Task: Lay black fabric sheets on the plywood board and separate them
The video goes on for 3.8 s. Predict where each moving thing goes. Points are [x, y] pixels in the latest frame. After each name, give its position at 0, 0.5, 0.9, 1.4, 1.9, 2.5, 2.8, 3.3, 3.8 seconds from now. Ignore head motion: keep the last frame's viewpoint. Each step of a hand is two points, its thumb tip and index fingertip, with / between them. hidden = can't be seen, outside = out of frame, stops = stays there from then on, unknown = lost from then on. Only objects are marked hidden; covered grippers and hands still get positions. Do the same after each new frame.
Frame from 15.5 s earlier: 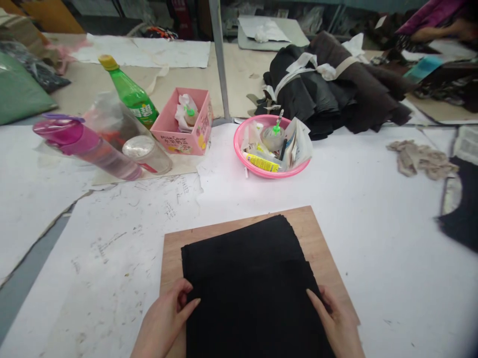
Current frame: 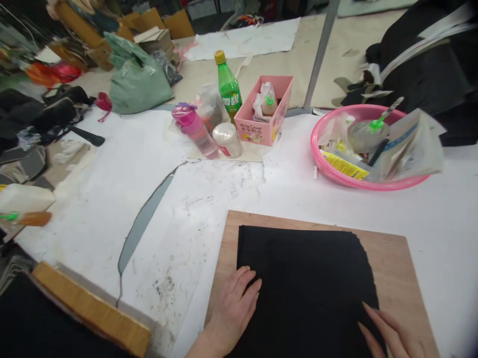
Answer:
black fabric sheet: [305, 298] [305, 303] [301, 314] [302, 327] [296, 327] [302, 329] [303, 328] [304, 326] [304, 324]
left hand: [250, 293]/[260, 283] [250, 285]/[258, 276] [250, 283]/[258, 272] [253, 279]/[257, 276] [256, 280]/[261, 278] [256, 281]/[255, 281] [252, 274]/[250, 272] [251, 269]/[247, 271] [251, 267]/[246, 270]

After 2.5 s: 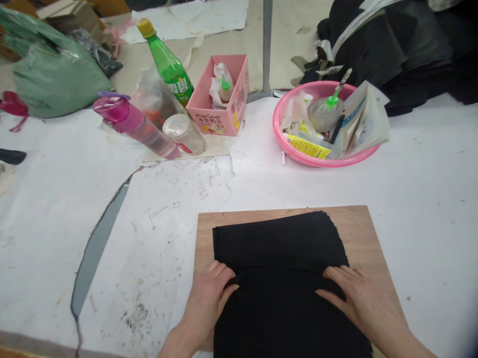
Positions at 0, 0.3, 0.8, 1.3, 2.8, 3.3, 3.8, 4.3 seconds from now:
black fabric sheet: [288, 316] [289, 314] [289, 311] [289, 309] [287, 304] [289, 314] stops
left hand: [235, 283]/[234, 284] [229, 278]/[228, 276] [228, 272]/[225, 276] [228, 271]/[224, 274] [229, 273]/[223, 270] [228, 269]/[233, 257] [223, 270]/[241, 263] [232, 266]/[231, 269]
right hand: [322, 289]/[326, 282] [339, 282]/[341, 278] [338, 281]/[341, 276] [337, 279]/[340, 272] [343, 272]/[347, 272] [356, 294]/[354, 291] [363, 307]/[360, 297] [363, 306]/[362, 297]

